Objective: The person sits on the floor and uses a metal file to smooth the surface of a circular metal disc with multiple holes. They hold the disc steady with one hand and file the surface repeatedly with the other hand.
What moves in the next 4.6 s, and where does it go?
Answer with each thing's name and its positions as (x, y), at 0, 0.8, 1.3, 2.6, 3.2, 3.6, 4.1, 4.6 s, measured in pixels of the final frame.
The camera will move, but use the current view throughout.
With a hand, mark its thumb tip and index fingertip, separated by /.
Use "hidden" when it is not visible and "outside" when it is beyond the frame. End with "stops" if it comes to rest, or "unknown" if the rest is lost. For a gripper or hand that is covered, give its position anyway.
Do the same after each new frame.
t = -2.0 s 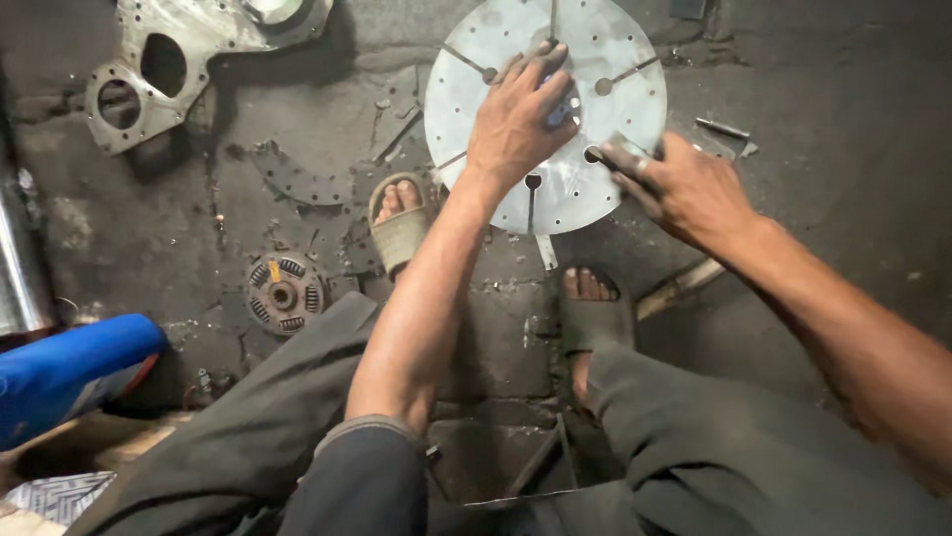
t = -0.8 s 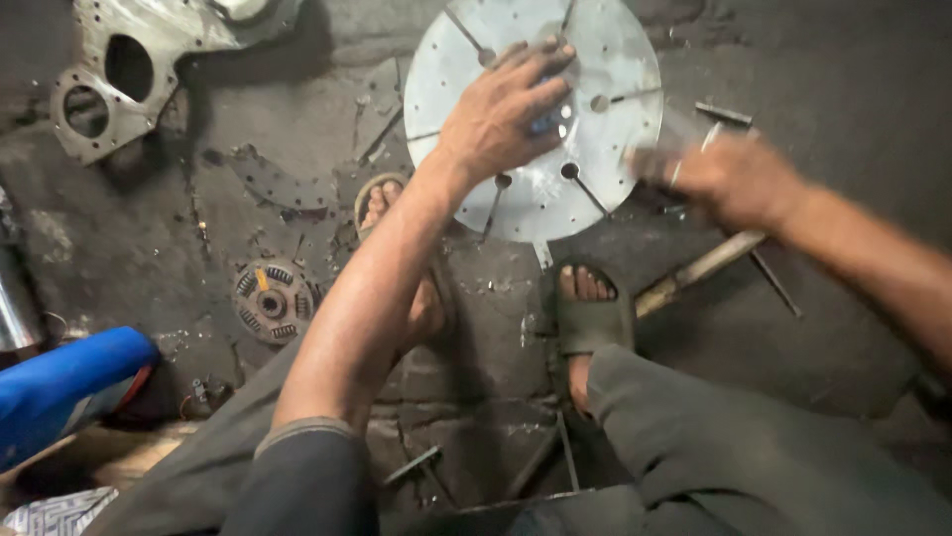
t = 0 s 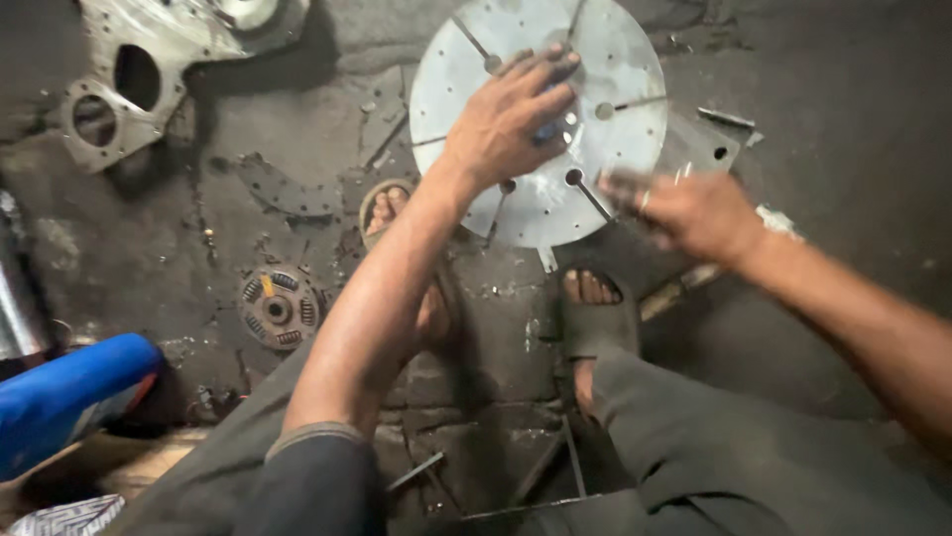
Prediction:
flat grey abrasive file strip: (625, 191) (600, 153) (651, 117) (665, 170) (657, 158) (663, 147) (668, 154) (671, 119)
left hand: (560, 130)/(565, 90) (565, 126)/(568, 87) (564, 127)/(563, 94) (568, 122)/(580, 71) (574, 129)/(577, 89) stops
right hand: (651, 213)/(610, 168) (603, 167)/(616, 156) (642, 155)/(620, 108) (637, 159)/(688, 123) (694, 157)/(694, 130) (645, 170)/(667, 132) (651, 167)/(656, 131) (653, 156)/(658, 121)

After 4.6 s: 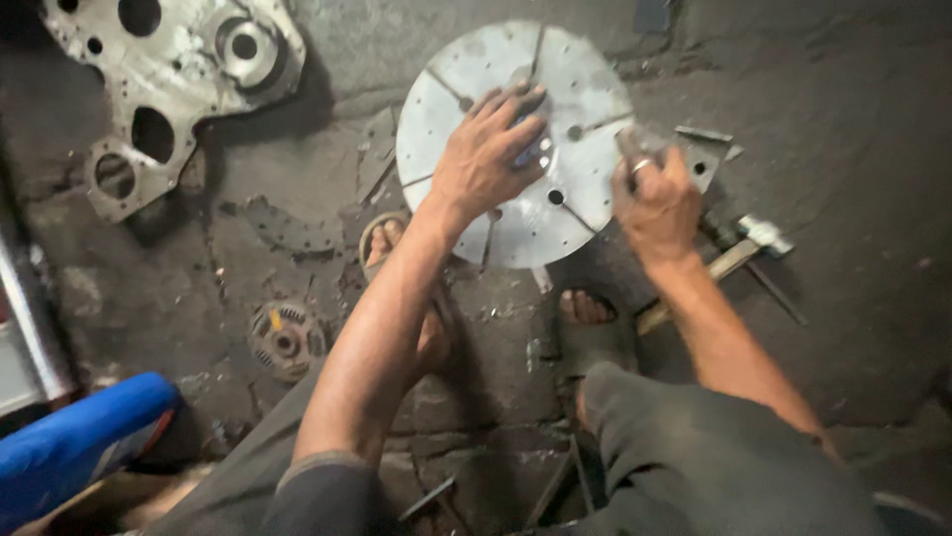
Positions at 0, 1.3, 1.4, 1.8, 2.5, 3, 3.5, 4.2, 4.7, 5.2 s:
round slotted metal disc with holes: (516, 144) (507, 126) (512, 142) (513, 151) (514, 139) (506, 145) (520, 141) (518, 151) (506, 144) (506, 150)
flat grey abrasive file strip: (632, 147) (634, 108) (636, 157) (629, 166) (604, 136) (604, 141) (582, 160) (569, 192) (595, 164) (601, 187)
right hand: (620, 182)/(621, 150) (624, 160)/(628, 129) (624, 164)/(626, 127) (613, 161)/(615, 126) (597, 147)/(596, 117) (585, 161)/(588, 135) (580, 169)/(582, 137) (573, 197)/(576, 167) (581, 207)/(578, 181) (599, 215)/(595, 175)

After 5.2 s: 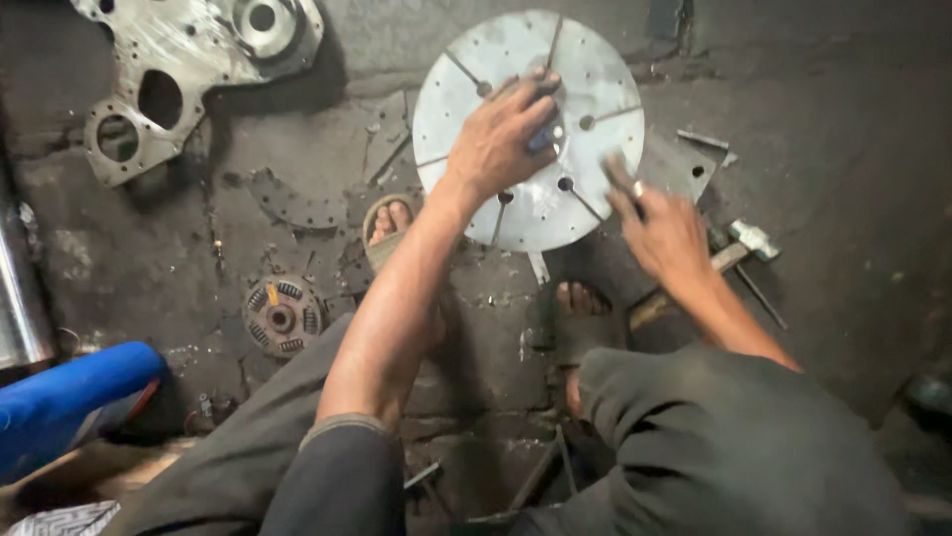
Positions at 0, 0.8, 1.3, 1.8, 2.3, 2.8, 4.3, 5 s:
flat grey abrasive file strip: (619, 174) (632, 193) (623, 116) (633, 153) (646, 168) (635, 112) (589, 146) (610, 189)
right hand: (615, 201)/(613, 162) (616, 185)/(617, 156) (614, 161)/(630, 158) (621, 166)/(620, 134) (623, 168)/(629, 144) (622, 155)/(634, 148) (579, 177)/(594, 170) (590, 206)/(590, 181)

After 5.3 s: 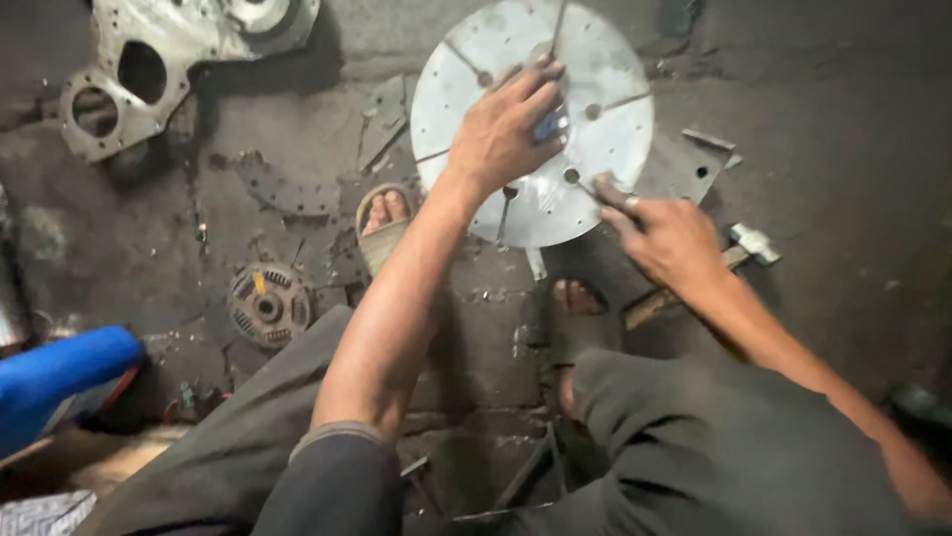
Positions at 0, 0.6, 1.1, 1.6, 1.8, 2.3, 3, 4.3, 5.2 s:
round slotted metal disc with holes: (533, 122) (539, 118) (542, 114) (541, 115) (535, 119) (539, 119) (540, 118) (540, 104) (538, 131)
flat grey abrasive file strip: (611, 195) (586, 103) (590, 125) (597, 140) (588, 81) (591, 75) (598, 43) (626, 145) (633, 216)
left hand: (561, 135)/(559, 95) (568, 135)/(561, 96) (570, 125)/(571, 77) (564, 134)/(552, 83) (566, 139)/(556, 92) (566, 141)/(555, 90) (563, 144)/(553, 90) (565, 118)/(559, 51) (539, 143)/(562, 88)
right hand: (595, 201)/(593, 171) (581, 145)/(591, 139) (584, 130)/(602, 142) (587, 140)/(595, 134) (584, 111)/(594, 110) (580, 95)/(597, 102) (583, 85)/(594, 76) (631, 170)/(607, 137) (619, 226)/(606, 196)

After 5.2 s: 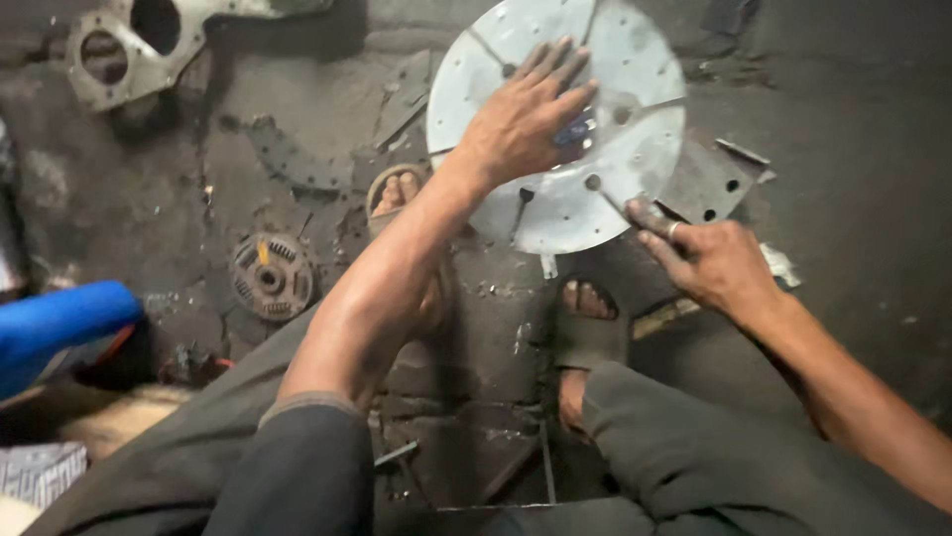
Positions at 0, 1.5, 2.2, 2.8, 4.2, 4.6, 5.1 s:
round slotted metal disc with holes: (556, 121) (557, 116) (552, 114) (549, 105) stops
flat grey abrasive file strip: (647, 219) (644, 203) (643, 205) (667, 108) (639, 211) (646, 199) (677, 133)
left hand: (556, 133)/(586, 76) (578, 139)/(588, 78) (572, 139)/(585, 68) (580, 119)/(589, 60) (576, 133)/(583, 69) (573, 127)/(581, 62) (576, 134)/(587, 72)
right hand: (631, 228)/(621, 195) (625, 210)/(613, 171) (632, 201)/(634, 168) (655, 154)/(664, 143) (632, 199)/(641, 180) (639, 201)/(652, 171) (663, 167)/(673, 156)

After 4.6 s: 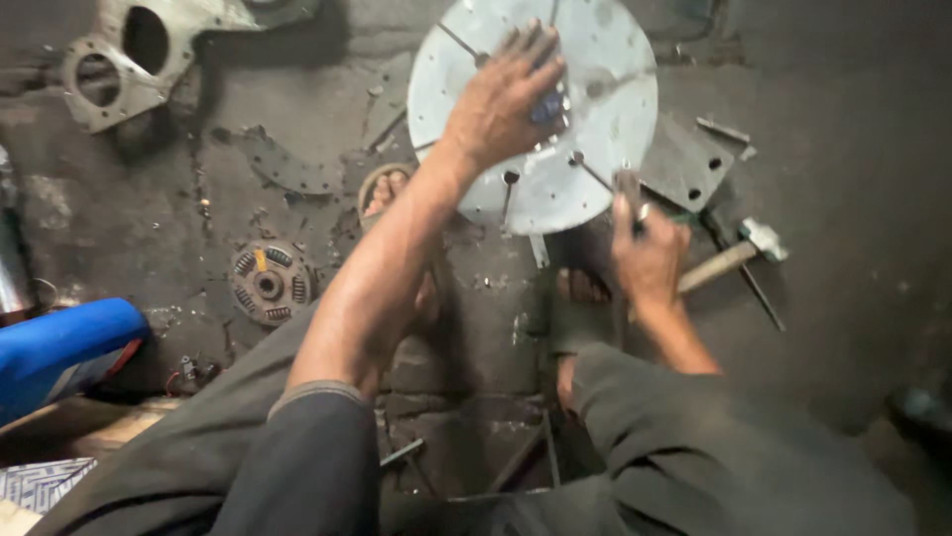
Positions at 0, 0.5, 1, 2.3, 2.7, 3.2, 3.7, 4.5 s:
flat grey abrasive file strip: (628, 191) (654, 127) (652, 108) (647, 166) (657, 139) (654, 118) (646, 136) (612, 154)
left hand: (554, 126)/(558, 64) (558, 133)/(564, 72) (558, 129)/(564, 64) (554, 137)/(563, 75) (552, 128)/(549, 75) (545, 136)/(549, 103) (539, 123)/(552, 82) (547, 128)/(548, 81)
right hand: (621, 193)/(632, 163) (642, 160)/(652, 150) (640, 128)/(653, 125) (649, 119)/(665, 163) (644, 159)/(653, 121) (668, 139)/(641, 96) (675, 116)/(634, 116) (617, 176)/(605, 146)

